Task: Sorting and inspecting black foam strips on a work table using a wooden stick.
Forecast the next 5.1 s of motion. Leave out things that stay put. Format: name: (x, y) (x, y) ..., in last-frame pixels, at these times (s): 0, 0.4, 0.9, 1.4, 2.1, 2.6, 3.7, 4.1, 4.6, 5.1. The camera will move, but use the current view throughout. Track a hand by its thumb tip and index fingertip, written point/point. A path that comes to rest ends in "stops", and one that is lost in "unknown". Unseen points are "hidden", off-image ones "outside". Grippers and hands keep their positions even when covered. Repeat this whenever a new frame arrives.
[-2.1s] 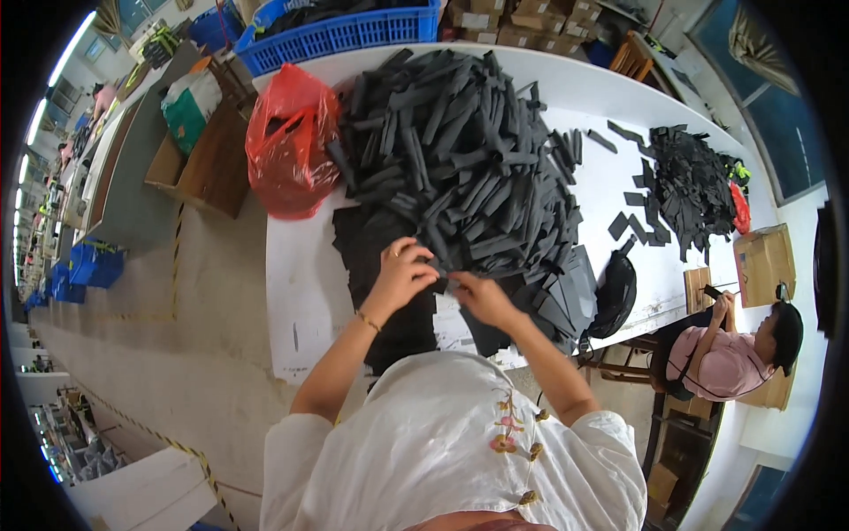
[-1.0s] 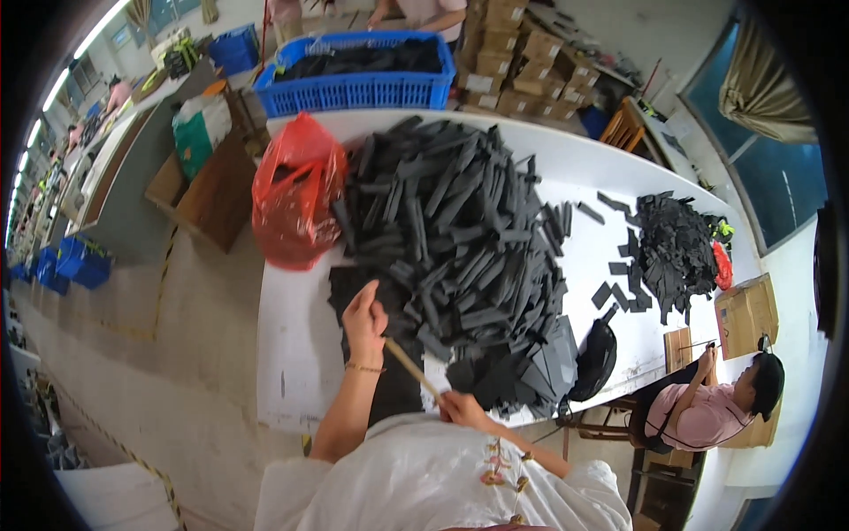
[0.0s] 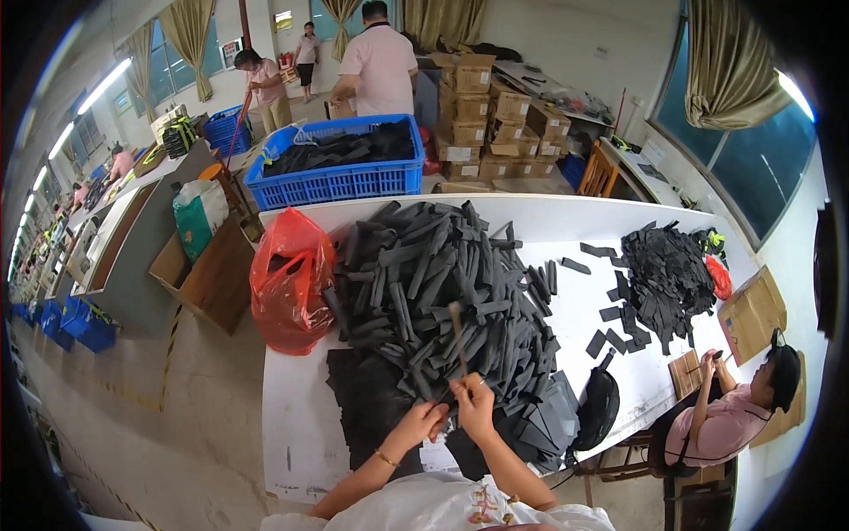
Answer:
wooden stick: (460, 345) (576, 268) (521, 302) (450, 409) (410, 415) (418, 401) (417, 402) (414, 403) (414, 402) (425, 379)
black foam strip: (448, 409) (528, 323) hidden hidden hidden hidden hidden hidden hidden hidden
black foam strip: hidden hidden (389, 401) (400, 402) (396, 406) (410, 389) (411, 390) (409, 392) (409, 391) (422, 372)
left hand: (445, 406)/(444, 421) (425, 433)/(428, 447) (396, 408)/(393, 401) (393, 406)/(389, 402) (391, 390)/(391, 376) (420, 384)/(427, 385) (423, 384)/(429, 387) (420, 386)/(427, 388) (421, 385)/(427, 388) (437, 369)/(445, 371)
right hand: (456, 383)/(458, 388) (553, 302)/(548, 317) (520, 346)/(539, 324) (485, 417)/(482, 410) (421, 431)/(419, 419) (432, 426)/(432, 430) (435, 423)/(437, 430) (433, 425)/(433, 431) (433, 424)/(434, 429) (438, 411)/(441, 419)

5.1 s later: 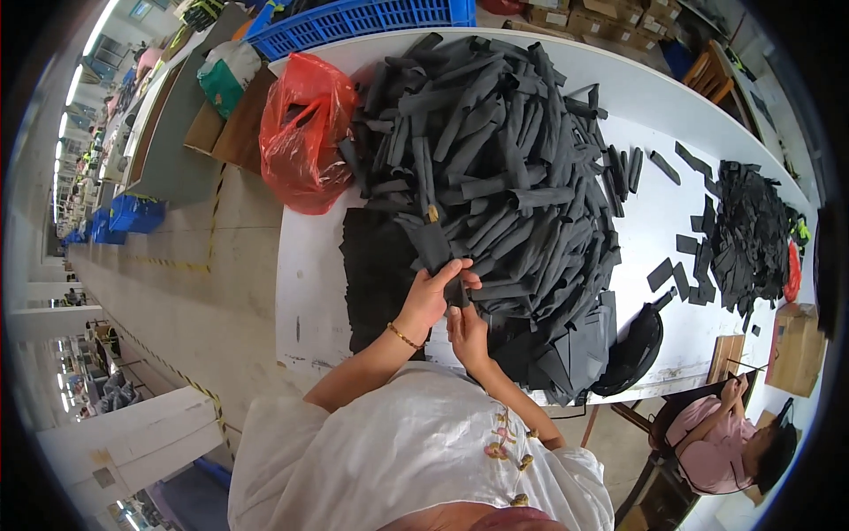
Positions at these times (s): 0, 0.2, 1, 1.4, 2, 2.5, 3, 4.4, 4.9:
wooden stick: (446, 263) (441, 263) (458, 321) (431, 249) (476, 226) (656, 198) (551, 201) (455, 317) (397, 304)
black foam strip: (439, 259) (431, 257) (421, 274) (457, 290) (462, 298) (590, 239) hidden hidden hidden
black foam strip: hidden hidden hidden hidden hidden (448, 317) (489, 303) hidden hidden
left hand: (456, 261)/(468, 264) (447, 257)/(460, 260) (388, 227)/(401, 229) (451, 290)/(459, 274) (467, 305)/(464, 313) (473, 356)/(467, 374) (476, 262)/(483, 260) (397, 301)/(395, 295) (379, 291)/(389, 273)
right hand: (452, 308)/(454, 317) (448, 310)/(446, 315) (447, 327)/(455, 327) (453, 290)/(456, 284) (470, 292)/(473, 295) (598, 233)/(586, 234) (511, 257)/(505, 271) (493, 332)/(493, 324) (431, 339)/(428, 324)

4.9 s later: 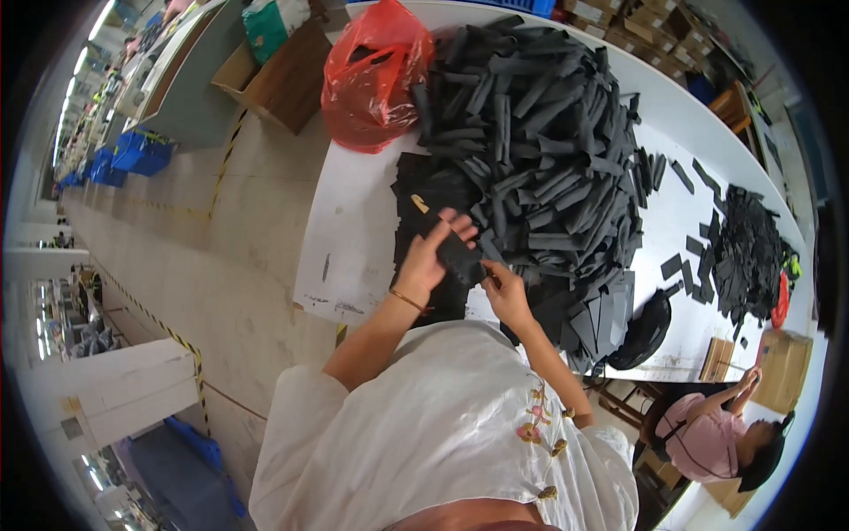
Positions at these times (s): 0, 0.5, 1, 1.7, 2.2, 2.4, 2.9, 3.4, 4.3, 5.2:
wooden stick: (454, 243) (476, 292) (506, 247) (488, 223) (492, 216) (574, 196) (543, 147) (582, 186) (524, 265) (495, 272)
black foam strip: (454, 252) (433, 230) (432, 219) (440, 251) (508, 266) (522, 257) hidden hidden hidden hidden
black foam strip: hidden hidden hidden hidden hidden hidden (509, 247) (461, 230) hidden hidden
black foam strip: hidden hidden hidden hidden hidden hidden hidden hidden (459, 240) (488, 268)
left hand: (447, 222)/(453, 210) (424, 196)/(433, 201) (414, 190)/(426, 193) (437, 227)/(446, 233) (517, 269)/(516, 264) (512, 270)/(505, 286) (508, 238)/(511, 234) (453, 200)/(466, 216) (456, 241)/(455, 239) (482, 265)/(479, 260)
right hand: (484, 283)/(482, 266) (496, 326)/(499, 326) (525, 293)/(529, 294) (499, 261)/(505, 256) (510, 256)/(510, 253) (541, 242)/(537, 247) (526, 215)/(532, 223) (534, 231)/(528, 234) (565, 291)/(565, 284) (509, 280)/(510, 271)

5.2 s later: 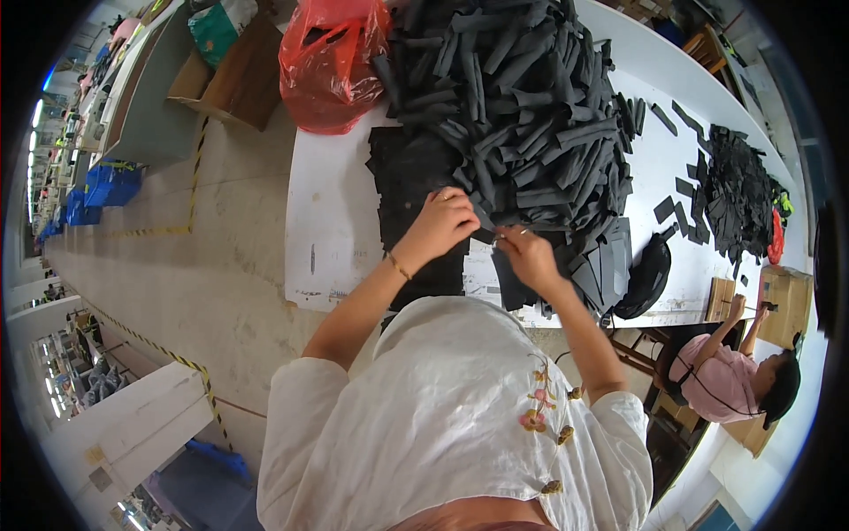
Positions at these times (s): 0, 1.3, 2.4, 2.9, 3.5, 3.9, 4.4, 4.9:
wooden stick: (488, 236) (449, 174) (510, 220) (472, 221) (451, 244) (484, 267) (487, 162) (490, 165)
black foam strip: (480, 232) (461, 207) hidden hidden hidden hidden hidden hidden
black foam strip: hidden hidden (444, 213) (465, 218) (417, 205) (416, 195) (423, 202) (482, 203)
left hand: (473, 231)/(470, 225) (434, 188)/(445, 185) (444, 213)/(442, 207) (463, 216)/(462, 183) (403, 176)/(416, 178) (397, 163)/(410, 165) (400, 173)/(410, 176) (488, 227)/(491, 219)
right hand: (504, 242)/(503, 233) (462, 219)/(465, 220) (558, 235)/(558, 227) (485, 236)/(479, 220) (472, 267)/(476, 270) (510, 303)/(518, 296) (466, 229)/(470, 208) (488, 209)/(487, 211)

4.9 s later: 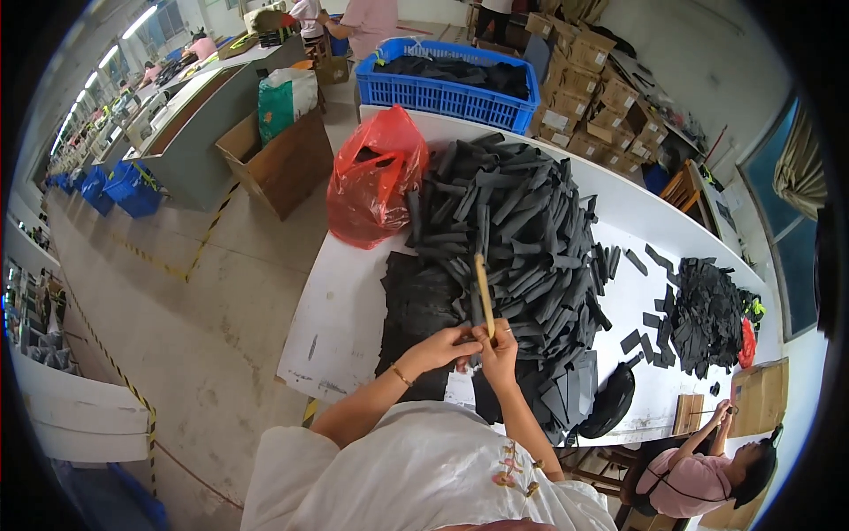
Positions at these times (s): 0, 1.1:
black foam strip: (475, 325) (467, 360)
left hand: (477, 344)/(479, 340) (454, 325)/(457, 325)

